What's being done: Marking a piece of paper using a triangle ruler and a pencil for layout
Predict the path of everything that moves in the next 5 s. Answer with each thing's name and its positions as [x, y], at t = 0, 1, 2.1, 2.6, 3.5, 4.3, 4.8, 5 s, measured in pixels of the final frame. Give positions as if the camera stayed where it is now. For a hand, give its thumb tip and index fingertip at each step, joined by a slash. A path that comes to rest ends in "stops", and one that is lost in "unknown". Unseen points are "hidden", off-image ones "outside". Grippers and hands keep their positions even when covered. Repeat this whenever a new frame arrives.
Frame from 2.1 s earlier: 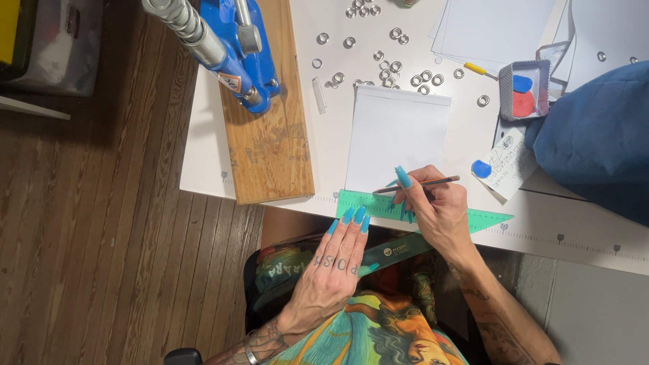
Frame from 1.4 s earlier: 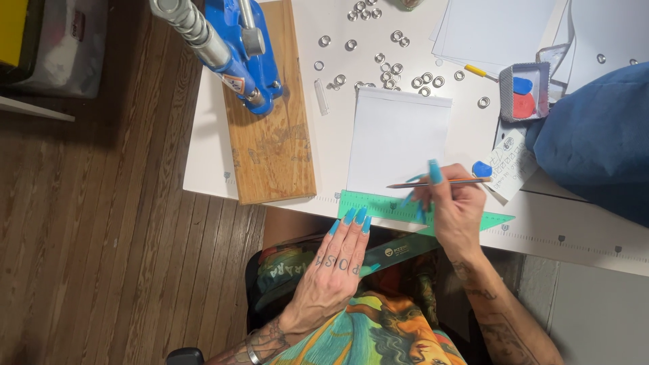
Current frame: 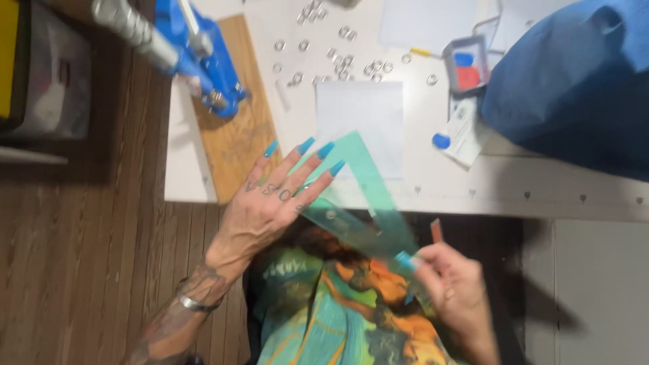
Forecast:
green transparent triangle ruler: [353, 198] [453, 183] [431, 174] [360, 177] [360, 196] [362, 191] stops
orange and black pencil: [440, 248] [478, 278] [468, 269] [422, 259] [415, 282] stops
white square sheet of paper: [360, 130] [370, 182] [382, 138] [379, 133] stops
left hand: [305, 190]/[332, 173] [358, 193]/[361, 155] [362, 162]/[366, 120] [350, 215]/[372, 206] [383, 236]/[397, 221] stops
right hand: [409, 266]/[412, 272] [459, 266]/[452, 270] [449, 265]/[447, 272] [401, 253]/[397, 265] [392, 273]/[391, 283] stops

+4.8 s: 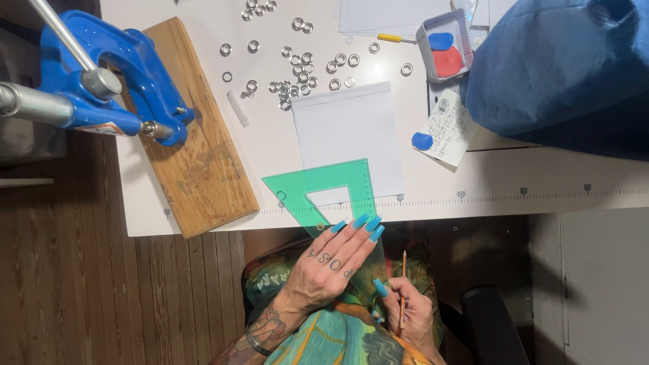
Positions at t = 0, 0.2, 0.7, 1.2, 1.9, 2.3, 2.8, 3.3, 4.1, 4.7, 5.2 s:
orange and black pencil: [403, 291] [403, 292] [404, 292] [404, 290] [403, 292] [402, 292] [478, 280] [416, 213] [418, 211] [418, 211] [457, 211]
right hand: [379, 285]/[378, 294] [379, 285]/[379, 294] [380, 284]/[379, 293] [381, 285]/[379, 293] [379, 285]/[378, 295] [378, 285]/[378, 297] [428, 268]/[435, 264] [398, 224]/[395, 192] [401, 225]/[395, 192] [399, 226]/[393, 192] [426, 217]/[428, 186]

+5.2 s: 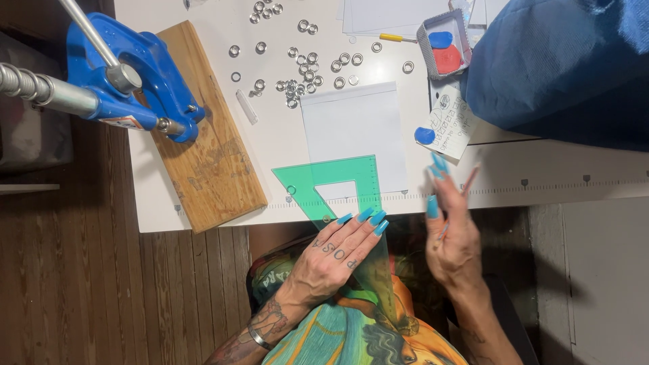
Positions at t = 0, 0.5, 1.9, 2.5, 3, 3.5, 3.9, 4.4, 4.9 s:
orange and black pencil: [459, 201] [426, 199] [421, 202] [418, 210] [420, 210] [420, 210] [445, 199] [485, 168] [424, 157]
right hand: [429, 208]/[431, 178] [414, 216]/[402, 185] [397, 216]/[397, 186] [399, 221]/[387, 191] [399, 220]/[386, 191] [400, 220]/[387, 191] [436, 227]/[420, 185] [460, 152]/[441, 154] [407, 149]/[405, 159]

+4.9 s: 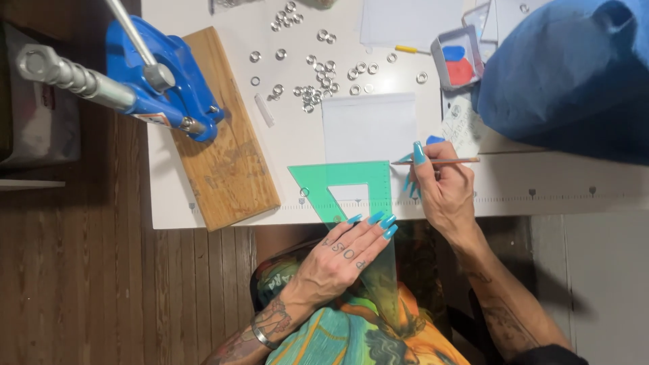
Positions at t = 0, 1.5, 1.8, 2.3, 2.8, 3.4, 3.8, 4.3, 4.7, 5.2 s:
green transparent triangle ruler: [357, 206] [351, 208] [334, 210] [339, 208] [342, 204] stops
orange and black pencil: [436, 161] [425, 183] [440, 178] [443, 179] [433, 193] stops
white square sheet of paper: [370, 146] [369, 146] [382, 145] [386, 144] [391, 142] stops
left hand: [366, 252]/[387, 238] [365, 253]/[386, 236] [345, 257]/[366, 239] [350, 252]/[372, 235] [350, 250]/[370, 233] [354, 251]/[375, 234] stops
right hand: [419, 152]/[417, 163] [415, 182]/[405, 156] [425, 180]/[416, 154] [430, 181]/[424, 156] [424, 195]/[409, 183] [430, 190]/[409, 181] stops

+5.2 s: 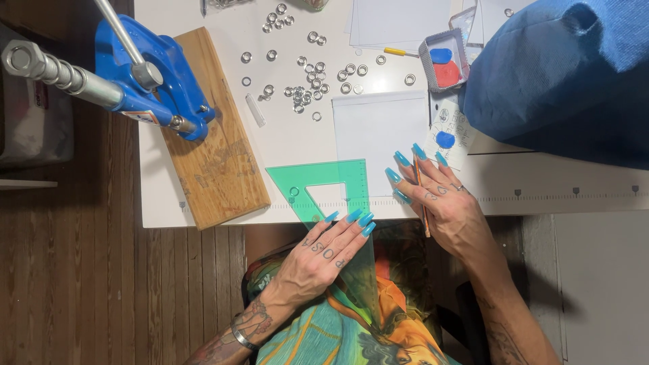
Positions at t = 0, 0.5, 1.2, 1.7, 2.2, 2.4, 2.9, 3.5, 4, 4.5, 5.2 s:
orange and black pencil: [422, 197] [448, 194] [431, 197] [428, 199] [430, 199] [432, 200] [464, 195] [438, 195] [439, 193] [440, 194] [448, 189]
right hand: [416, 193]/[395, 184] [433, 191]/[424, 174] [416, 201]/[406, 183] [408, 205]/[398, 180] [409, 205]/[399, 179] [417, 201]/[406, 181] [444, 196]/[436, 167] [424, 200]/[415, 180] [424, 200]/[416, 179] [425, 200]/[417, 180] [420, 192]/[418, 167]

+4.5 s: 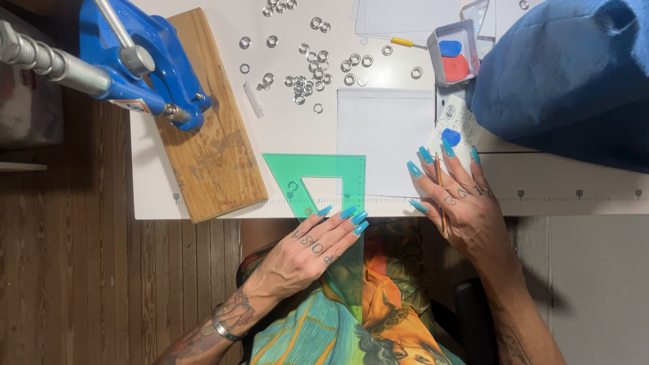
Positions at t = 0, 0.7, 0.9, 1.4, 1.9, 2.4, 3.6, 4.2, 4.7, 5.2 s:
orange and black pencil: [441, 194] [450, 189] [437, 178] [427, 173] [426, 174] [427, 174] [437, 164] [410, 145] [395, 152] [394, 152]
right hand: [425, 199]/[418, 178] [421, 191]/[420, 166] [423, 183]/[415, 154] [406, 181]/[407, 150] [405, 181]/[407, 150] [406, 182]/[408, 152] [417, 174]/[417, 141] [383, 135]/[381, 154] [369, 149]/[373, 164] [368, 152]/[374, 161]

